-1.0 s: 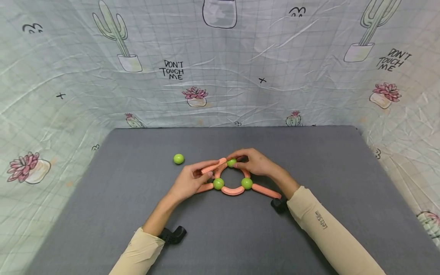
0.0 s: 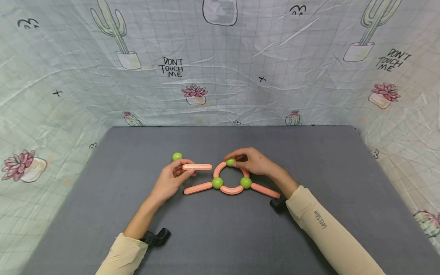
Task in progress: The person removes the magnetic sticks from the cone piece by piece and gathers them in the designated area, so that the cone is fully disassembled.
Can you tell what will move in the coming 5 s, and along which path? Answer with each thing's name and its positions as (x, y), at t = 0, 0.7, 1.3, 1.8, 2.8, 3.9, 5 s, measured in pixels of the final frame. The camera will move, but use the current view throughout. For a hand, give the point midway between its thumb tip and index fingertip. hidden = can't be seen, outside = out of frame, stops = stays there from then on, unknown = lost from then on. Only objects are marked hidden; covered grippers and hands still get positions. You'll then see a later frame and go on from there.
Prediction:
straight salmon magnetic stick: (197, 167) (188, 169) (179, 169) stops
left hand: (193, 168) (184, 169) (174, 170) (171, 171) (170, 169) (193, 183) (201, 190)
right hand: (228, 163) (228, 161) (228, 161) (228, 161) (229, 161) (228, 169) (218, 186)

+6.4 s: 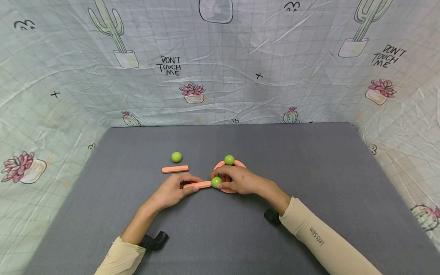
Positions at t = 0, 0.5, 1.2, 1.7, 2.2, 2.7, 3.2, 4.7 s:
straight salmon magnetic stick: (197, 185) (197, 185) (182, 183) (175, 181) stops
left hand: (199, 187) (199, 187) (183, 184) (177, 182) (174, 181) (174, 181) (174, 180) (218, 181)
right hand: (213, 184) (213, 186) (214, 184) (214, 184) (215, 184) (215, 184) (216, 182) (243, 174)

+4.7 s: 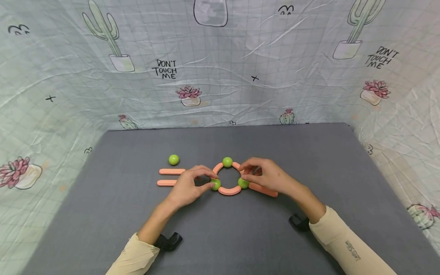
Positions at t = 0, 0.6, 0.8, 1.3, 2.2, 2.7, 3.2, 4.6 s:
straight salmon magnetic stick: (263, 190) (263, 190) (263, 190) (262, 189) (262, 189) (262, 188) (266, 186) (286, 164)
left hand: (215, 183) (225, 185) (228, 185) (239, 185) stops
right hand: (240, 176) (247, 181) (248, 183) (256, 190) (259, 192) (259, 190) (264, 187) (284, 164)

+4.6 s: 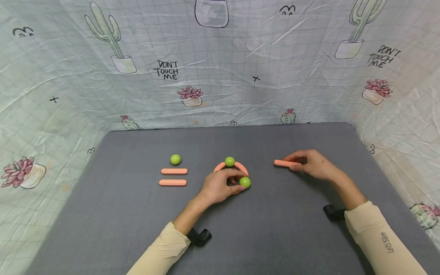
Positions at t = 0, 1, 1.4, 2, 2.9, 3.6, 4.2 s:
straight salmon magnetic stick: (287, 163) (293, 157) stops
curved salmon magnetic stick: (243, 168) (243, 168) (243, 169) (242, 171) (246, 178) (245, 181) (246, 183)
left hand: (244, 184) (244, 183) (244, 185) (238, 187) (236, 189) stops
right hand: (286, 164) (292, 157) (292, 153) (278, 158) (248, 179) (241, 188) (241, 190)

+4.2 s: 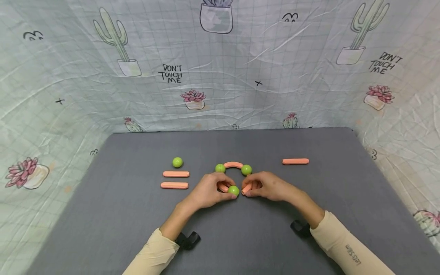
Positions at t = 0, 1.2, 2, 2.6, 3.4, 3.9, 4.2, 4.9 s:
curved salmon magnetic stick: (248, 186) (259, 182) (263, 180) (262, 179) (262, 181) stops
assembly of green balls and curved sticks: (234, 176) (231, 179) (227, 181) stops
left hand: (235, 193) (228, 198) (219, 203) (226, 188) (241, 177) (243, 176) (245, 177) (248, 178)
right hand: (243, 193) (255, 190) (260, 184) (260, 180) (258, 181) stops

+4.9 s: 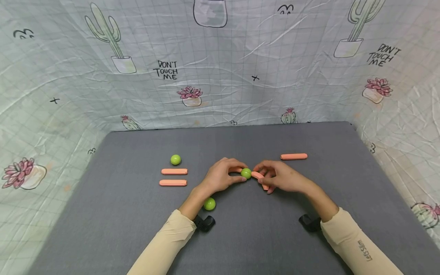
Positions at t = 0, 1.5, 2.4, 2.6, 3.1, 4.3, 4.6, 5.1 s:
curved salmon magnetic stick: (261, 179) (288, 172) (309, 173) (313, 172) (313, 174) (313, 174) (314, 178) hidden
left hand: (246, 175) (245, 173) (245, 174) (245, 173) (245, 174) (238, 172) (233, 170) (231, 171)
right hand: (255, 178) (282, 174) (303, 175) (306, 175) (307, 175) (306, 173) (302, 166) (277, 166)

